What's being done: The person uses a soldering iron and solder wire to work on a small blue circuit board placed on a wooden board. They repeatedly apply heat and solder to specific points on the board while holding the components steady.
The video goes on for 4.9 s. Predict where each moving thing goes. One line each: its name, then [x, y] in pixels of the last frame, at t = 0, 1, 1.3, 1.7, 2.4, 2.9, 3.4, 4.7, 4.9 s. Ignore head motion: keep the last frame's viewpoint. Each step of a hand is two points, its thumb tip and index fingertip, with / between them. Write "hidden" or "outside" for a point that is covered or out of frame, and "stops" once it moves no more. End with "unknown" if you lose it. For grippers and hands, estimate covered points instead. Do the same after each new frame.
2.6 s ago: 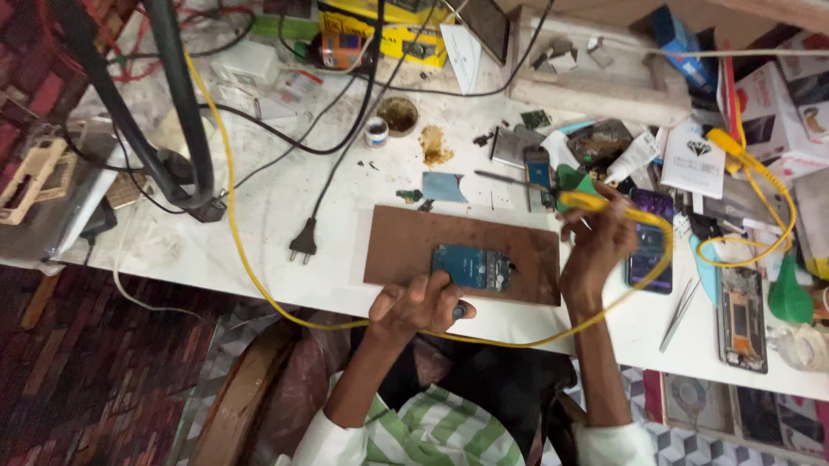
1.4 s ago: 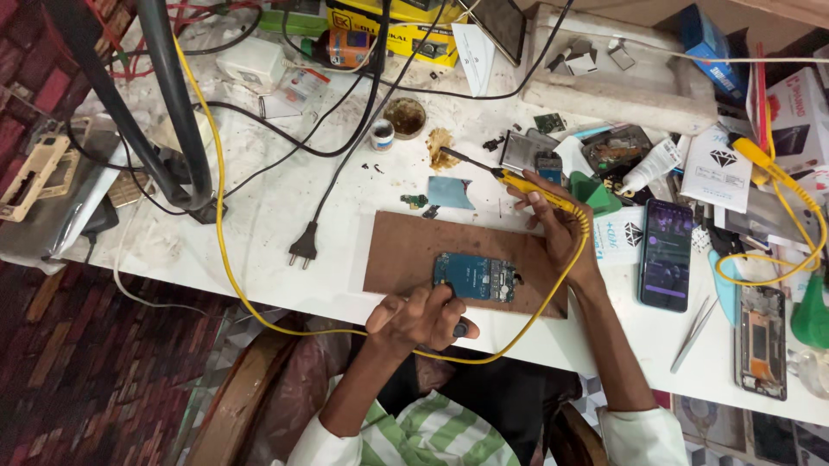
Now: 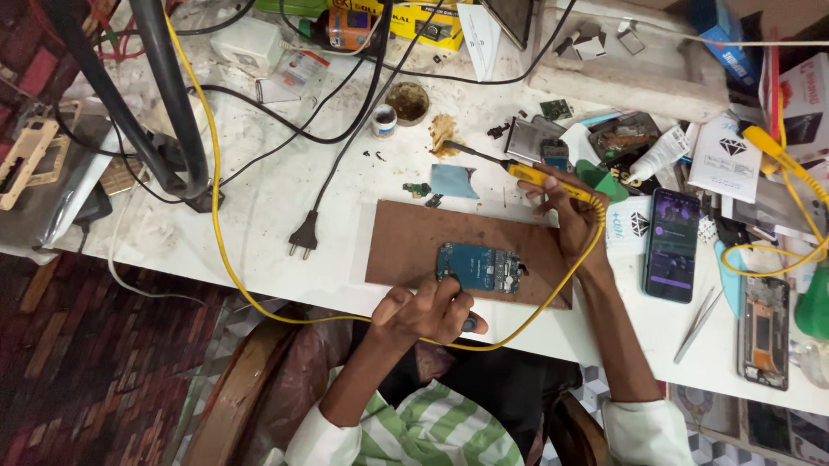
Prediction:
yellow soldering iron: [534, 176] [542, 179] [535, 180] [535, 181] [536, 178] [644, 252] [636, 354] [614, 359] [611, 363]
left hand: [483, 321]/[451, 302] [486, 322]/[453, 301] [485, 322]/[454, 303] [487, 323]/[458, 298] [488, 324]/[459, 299] [480, 315]/[452, 299] [462, 302]/[447, 300] [473, 313]/[446, 297] [474, 311]/[449, 290]
right hand: [553, 178]/[539, 166] [559, 179]/[542, 168] [555, 182]/[539, 171] [555, 183]/[540, 173] [547, 187]/[535, 174] [685, 266]/[648, 259] [679, 365]/[644, 363] [663, 372]/[626, 362] [657, 378]/[630, 368]

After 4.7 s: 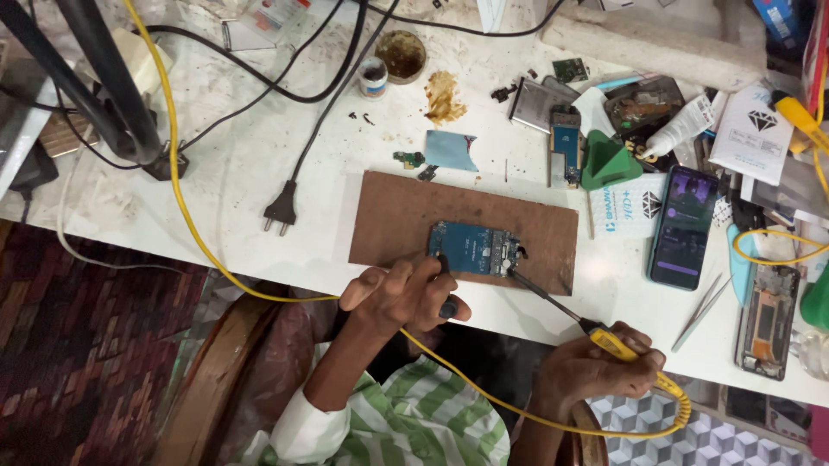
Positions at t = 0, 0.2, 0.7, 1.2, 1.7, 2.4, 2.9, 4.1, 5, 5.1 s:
yellow soldering iron: [611, 343] [608, 348] [596, 367] [621, 331] [610, 339] [604, 359] [596, 351] [592, 339] [645, 355] [684, 340]
dark-handled screwdriver: [447, 308] [446, 306] [445, 305] [440, 303] [432, 295] [432, 287] [428, 289] [436, 288] [423, 279] [423, 275]
left hand: [465, 302]/[436, 280] [467, 301]/[439, 273] [462, 305]/[435, 275] [462, 285]/[441, 271] [438, 273]/[433, 272] [440, 268]/[435, 267] [433, 267]/[432, 267] [456, 280]/[434, 263] [437, 259]/[423, 270] [432, 258]/[423, 268]
right hand: [663, 361]/[624, 347] [657, 369]/[628, 354] [659, 390]/[613, 380] [662, 324]/[640, 326] [652, 344]/[649, 370] [647, 384]/[611, 366] [638, 367]/[604, 354] [634, 349]/[617, 353] [701, 370]/[665, 366] [720, 365]/[697, 346]

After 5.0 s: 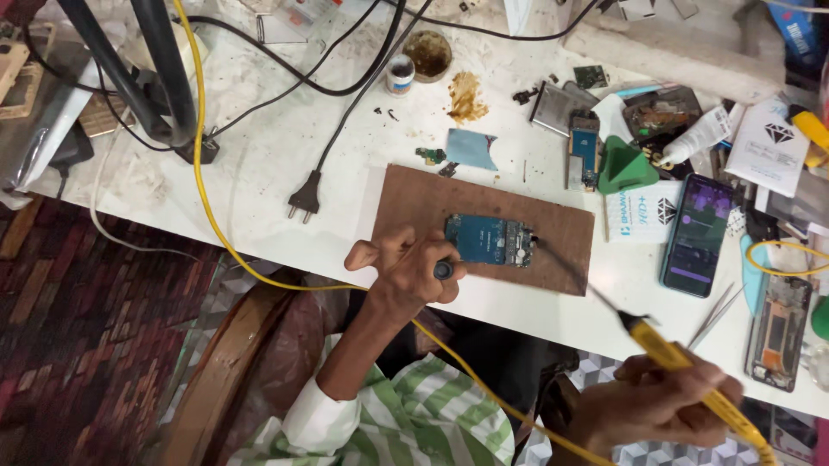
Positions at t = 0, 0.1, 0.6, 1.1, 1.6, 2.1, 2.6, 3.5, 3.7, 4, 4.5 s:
yellow soldering iron: [661, 349] [699, 336] [603, 149] [577, 146] [576, 148] [578, 145] [632, 163] [670, 271] [665, 269] [656, 269] [661, 235]
dark-handled screwdriver: [443, 269] [442, 265] [445, 260] [435, 257] [433, 254] [437, 258] [438, 256] [437, 261] [438, 263] [441, 262] [445, 260]
left hand: [457, 250]/[443, 260] [452, 249]/[443, 259] [453, 242]/[445, 245] [445, 244]/[440, 245] [440, 243]/[437, 245] [447, 242]/[443, 245] [451, 245]/[443, 247] [451, 245]/[444, 250] [457, 247]/[443, 250] [447, 242]/[445, 241] [457, 243]/[447, 248]
right hand: [716, 363]/[680, 361] [736, 359]/[712, 343] [622, 159]/[618, 139] [584, 156]/[583, 135] [586, 154]/[583, 138] [587, 151]/[585, 133] [660, 179]/[649, 156] [741, 276]/[687, 280] [739, 274]/[687, 276] [723, 273]/[673, 276] [724, 215]/[681, 244]

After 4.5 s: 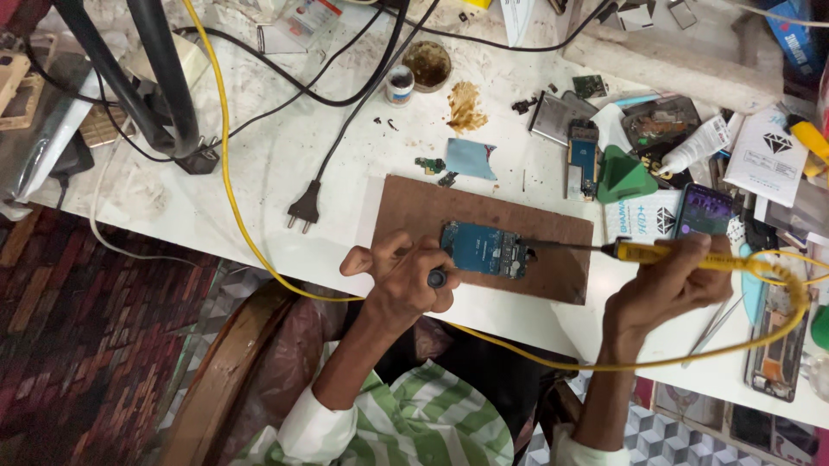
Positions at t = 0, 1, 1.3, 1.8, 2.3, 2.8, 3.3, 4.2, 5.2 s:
yellow soldering iron: [646, 254] [627, 219] [630, 240] [633, 259] [679, 286] [605, 179] [564, 179] [554, 186] [539, 192]
right hand: [705, 235]/[666, 263] [624, 202]/[639, 216] [626, 227]/[648, 210] [642, 237]/[637, 257] [717, 277]/[687, 295] [626, 189]/[622, 181] [582, 187]/[577, 184] [563, 198]/[558, 192] [549, 206]/[549, 199]

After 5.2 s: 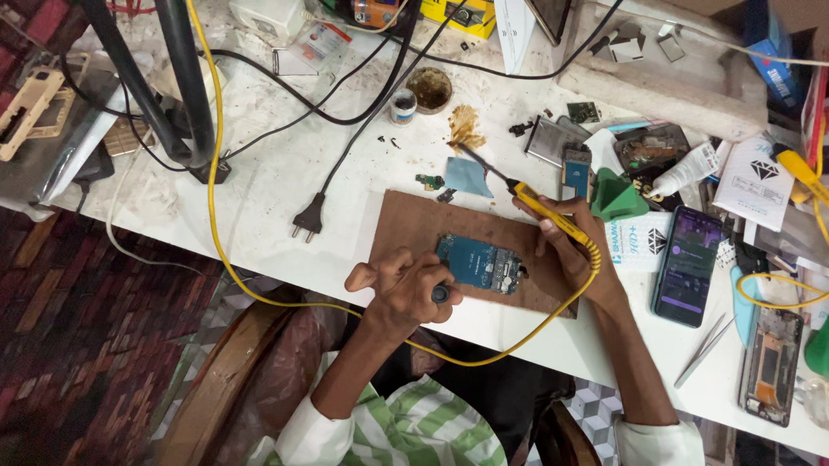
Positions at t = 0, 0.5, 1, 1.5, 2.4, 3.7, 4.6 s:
yellow soldering iron: [536, 205] [633, 234] [628, 359] [609, 356] [615, 352] [613, 365] [612, 364]
right hand: [546, 218]/[546, 211] [668, 257]/[660, 236] [680, 387]/[640, 365] [663, 381]/[625, 365] [663, 370]/[625, 359] [654, 393]/[631, 372] [659, 386]/[627, 372]

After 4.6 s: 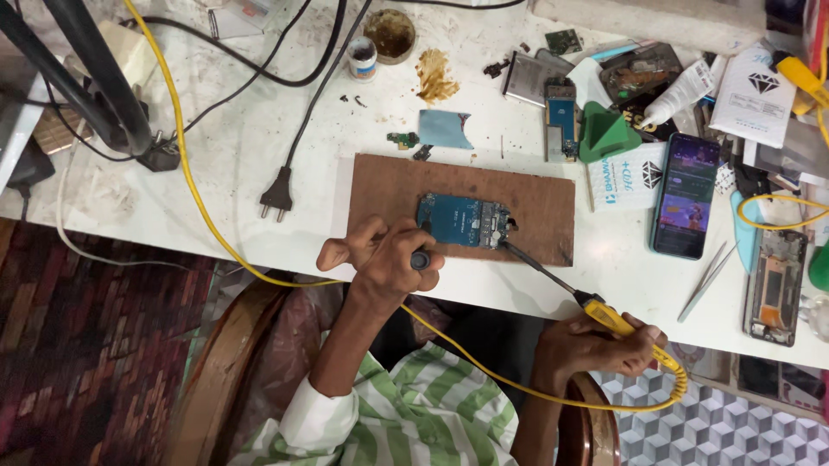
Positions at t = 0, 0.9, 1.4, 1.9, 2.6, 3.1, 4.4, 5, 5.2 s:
yellow soldering iron: [607, 316] [658, 282] [562, 115] [543, 123] [533, 124] [533, 121] [533, 97] [533, 111] [533, 113]
dark-handled screwdriver: [420, 260] [414, 254] [423, 251] [403, 246] [403, 244] [400, 241] [405, 238] stops
left hand: [432, 240]/[419, 247] [431, 241]/[419, 241] [429, 235]/[418, 236] [416, 233]/[407, 232] [415, 228]/[408, 234] [413, 227]/[404, 235] [416, 225]/[409, 227] stops
right hand: [657, 334]/[624, 322] [714, 299]/[690, 296] [590, 118]/[586, 131] [561, 130]/[560, 132] [546, 137]/[547, 140] [547, 129]/[549, 133] [550, 106]/[551, 110] [554, 120]/[559, 126] [560, 121]/[562, 126]

